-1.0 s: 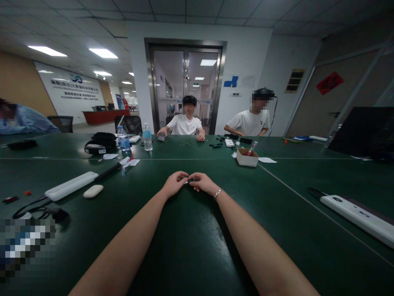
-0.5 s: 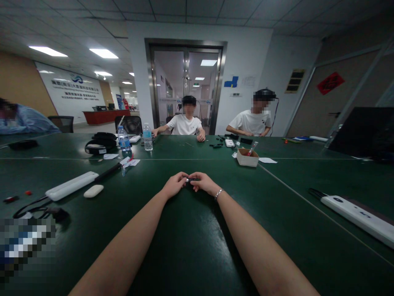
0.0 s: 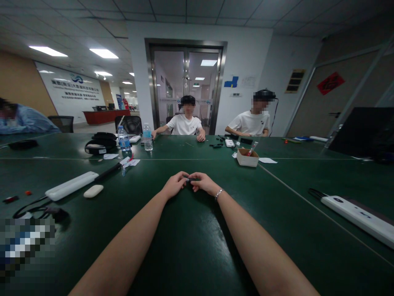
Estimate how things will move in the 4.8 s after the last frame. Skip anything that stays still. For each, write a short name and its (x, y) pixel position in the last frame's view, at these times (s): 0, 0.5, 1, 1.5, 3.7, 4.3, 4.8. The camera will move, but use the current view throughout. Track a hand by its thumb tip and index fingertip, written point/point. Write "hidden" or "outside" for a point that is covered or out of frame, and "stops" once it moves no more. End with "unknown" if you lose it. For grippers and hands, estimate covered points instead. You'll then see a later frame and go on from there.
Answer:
left hand: (186, 178)/(189, 178) (187, 179)/(189, 177) (187, 178)/(189, 173) (187, 178)/(189, 176) (183, 183)/(180, 182) (192, 181)/(191, 181) (188, 176)/(187, 176)

